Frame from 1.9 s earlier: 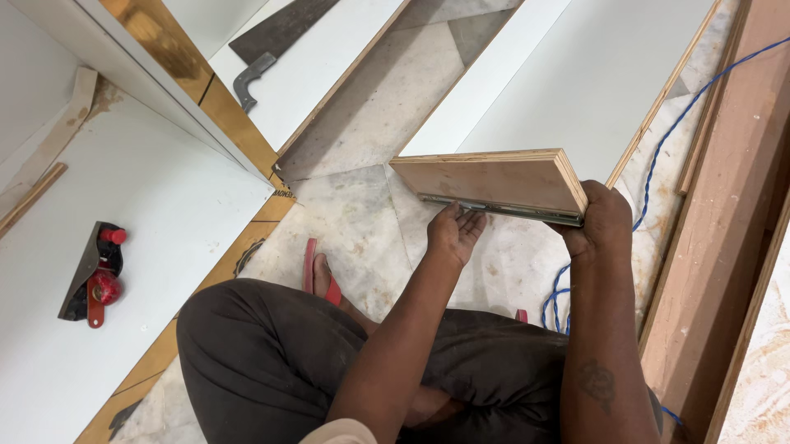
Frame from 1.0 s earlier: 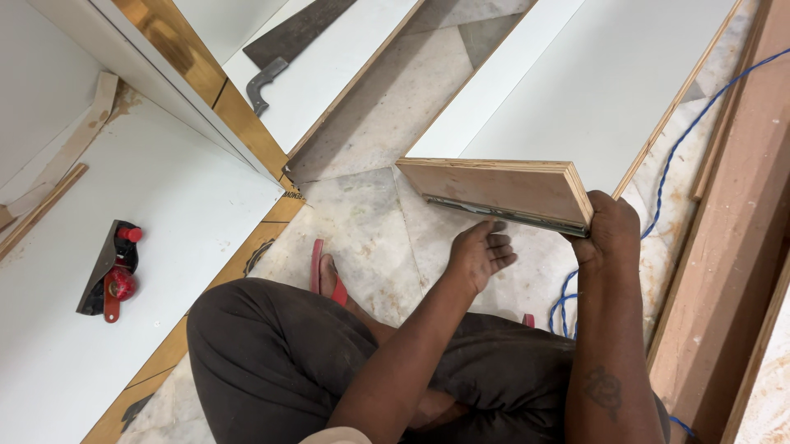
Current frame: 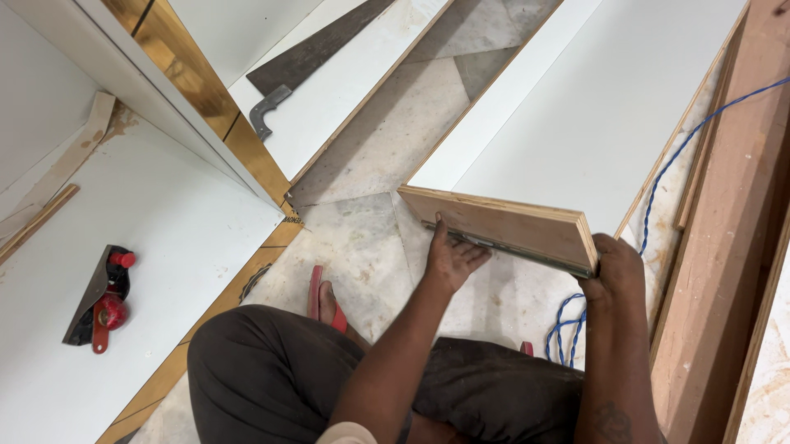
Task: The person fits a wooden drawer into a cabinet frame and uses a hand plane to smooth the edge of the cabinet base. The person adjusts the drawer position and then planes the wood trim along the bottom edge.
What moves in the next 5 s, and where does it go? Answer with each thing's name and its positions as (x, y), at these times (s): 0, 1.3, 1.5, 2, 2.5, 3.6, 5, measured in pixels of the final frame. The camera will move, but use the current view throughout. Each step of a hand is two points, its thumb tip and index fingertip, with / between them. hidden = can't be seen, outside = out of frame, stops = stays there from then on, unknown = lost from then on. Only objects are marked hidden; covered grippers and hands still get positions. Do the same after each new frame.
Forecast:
white plywood drawer: (578, 117) (521, 130) (528, 126) (533, 138) (522, 148) (525, 154) (524, 166)
metal telescopic slide rail: (290, 200) (290, 200) (290, 200) (290, 200) (290, 200) (300, 198) (332, 230)
left hand: (438, 214)/(462, 237) (417, 231)/(422, 229) (417, 232)/(421, 230) (417, 235)/(421, 234) (417, 241)/(423, 238) (324, 219)/(319, 204) (348, 231)/(341, 230)
right hand: (595, 239)/(584, 239) (539, 276)/(531, 269) (539, 275)/(532, 273) (531, 286)/(522, 284) (546, 257)/(555, 267) (466, 266)/(479, 258) (465, 263)/(473, 250)

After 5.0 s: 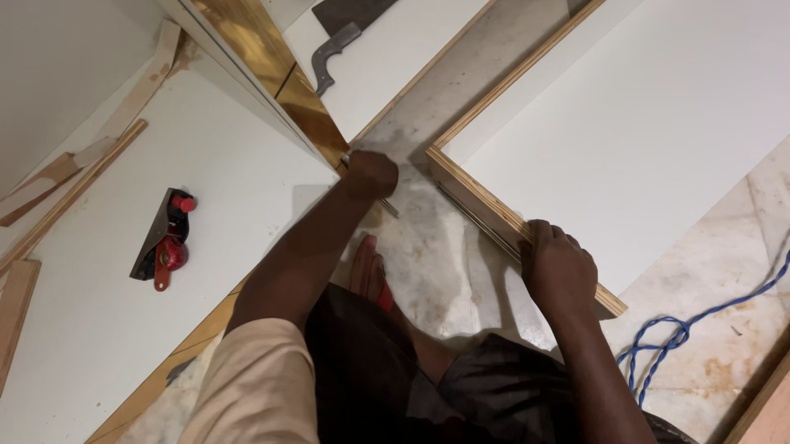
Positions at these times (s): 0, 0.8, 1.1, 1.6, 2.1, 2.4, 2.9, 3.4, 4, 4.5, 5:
white plywood drawer: (623, 136) (635, 125) (637, 115) (643, 120) (627, 110) (620, 102) (589, 119) (607, 123) (630, 118) (624, 114) (583, 115)
metal telescopic slide rail: (373, 190) (355, 176) (357, 184) (364, 187) (364, 187) (364, 187) (364, 187) (364, 187) (364, 187) (388, 181) (397, 176)
left hand: (390, 185)/(383, 183) (396, 214)/(392, 199) (398, 200)/(399, 197) (467, 216)/(472, 221) (455, 206)/(471, 214) (456, 208)/(467, 211) (440, 210)/(450, 211) (447, 224)/(454, 218) (418, 224)/(420, 212) (407, 189)/(400, 205) (408, 175)/(414, 187)
right hand: (522, 245)/(533, 231) (517, 240)/(534, 231) (515, 242)/(537, 238) (525, 264)/(542, 260) (514, 275)/(535, 263) (513, 274)/(532, 261) (497, 273)/(511, 264) (498, 287)/(508, 271) (519, 258)/(524, 244) (491, 255)/(508, 222) (479, 253)/(493, 230)

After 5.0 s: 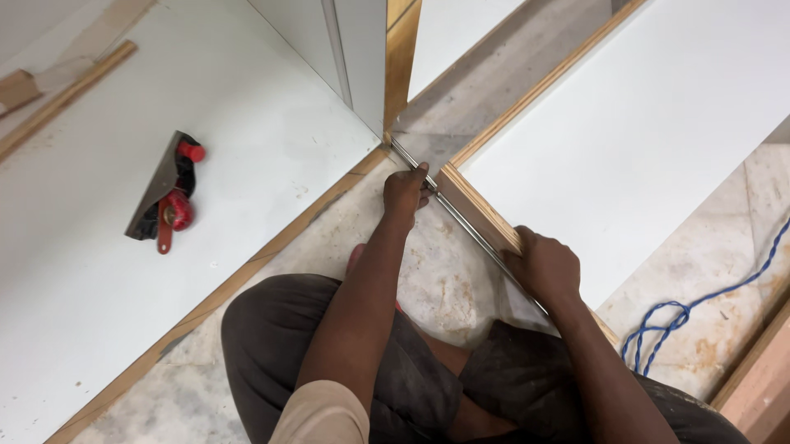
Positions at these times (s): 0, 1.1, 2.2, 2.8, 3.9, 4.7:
white plywood drawer: (630, 136) (611, 135) (610, 137) (602, 140) (577, 114) (563, 107)
right hand: (503, 254)/(515, 232) (500, 248)/(511, 235) (502, 250)/(515, 239) (497, 247)/(513, 243) (467, 219)/(483, 211) (444, 201)/(464, 187)

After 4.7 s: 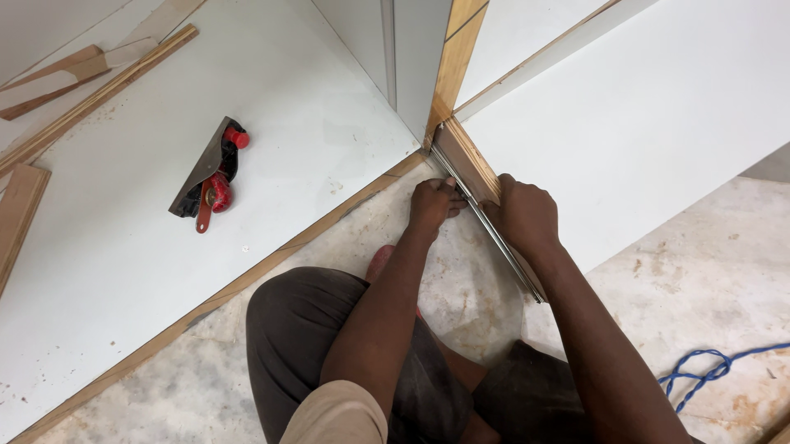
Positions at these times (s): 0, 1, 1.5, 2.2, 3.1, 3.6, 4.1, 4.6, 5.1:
white plywood drawer: (623, 121) (630, 131) (632, 128) (635, 130) (664, 176) (668, 181) (673, 192) (689, 197) (691, 203)
metal telescopic slide rail: (448, 171) (448, 171) (444, 171) (445, 169) (440, 170) (445, 171) (434, 160) (432, 165) (426, 152)
left hand: (454, 178)/(460, 187) (454, 178)/(457, 188) (451, 176)/(455, 186) (452, 178)/(458, 186) (449, 177)/(452, 184) (451, 178)/(453, 186) (455, 206)/(461, 181) (465, 207)/(459, 206) (458, 189)/(454, 186)
right hand: (480, 206)/(503, 193) (588, 255)/(608, 246) (590, 260)/(605, 250) (514, 235)/(535, 234) (546, 274)/(566, 275) (550, 272)/(568, 276) (552, 274)/(572, 274) (554, 276)/(569, 275) (550, 274)/(562, 269)

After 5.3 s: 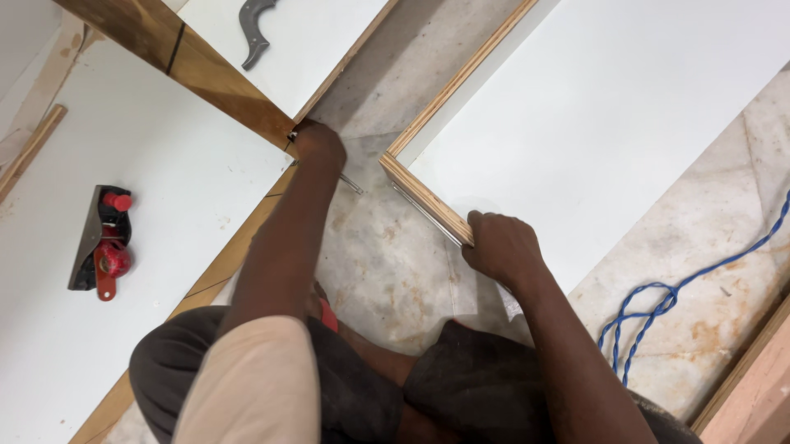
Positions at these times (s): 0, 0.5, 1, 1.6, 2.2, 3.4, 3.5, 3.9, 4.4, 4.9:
white plywood drawer: (586, 130) (592, 133) (590, 129) (591, 131) (580, 112) (547, 92) (545, 93) (531, 94) (523, 90) (523, 89)
metal telescopic slide rail: (333, 171) (340, 163) (330, 157) (328, 155) (344, 170) (353, 159) (354, 162) (351, 161) (352, 160) (358, 160)
left hand: (330, 155)/(314, 146) (374, 173)/(335, 152) (378, 204)/(340, 181) (374, 196)/(339, 184) (350, 184)/(347, 188) (361, 166)/(372, 171) (358, 159)/(371, 171) (355, 157)/(365, 163) (356, 158)/(365, 163) (361, 163)/(372, 165)
right hand: (470, 247)/(480, 240) (473, 248)/(485, 238) (472, 247)/(483, 238) (470, 246)/(480, 237) (460, 243)/(471, 220) (462, 240)/(471, 223) (461, 241)/(471, 222) (452, 243)/(462, 225) stops

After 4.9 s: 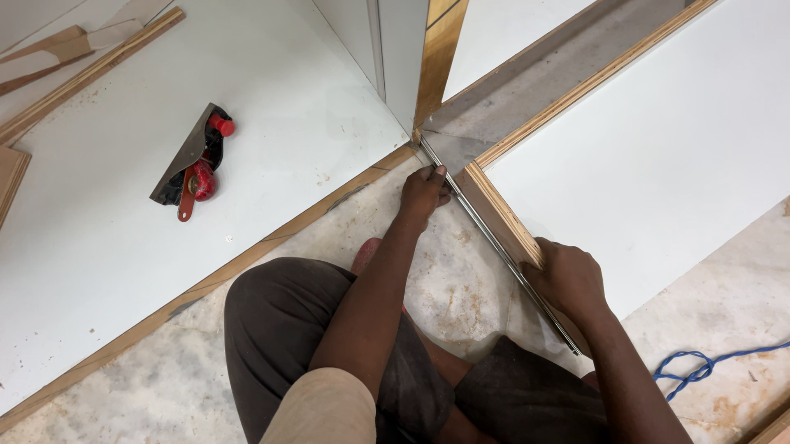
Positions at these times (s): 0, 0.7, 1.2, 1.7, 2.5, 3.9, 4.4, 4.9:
white plywood drawer: (646, 154) (638, 135) (625, 123) (613, 115) (609, 115) (631, 115) (626, 114) (624, 107)
right hand: (524, 266)/(533, 254) (510, 250)/(525, 242) (502, 236)/(520, 229) (484, 214)/(502, 205) (437, 129)/(443, 118) (600, 258)/(592, 255) (585, 243)/(586, 255) (575, 234)/(569, 235)

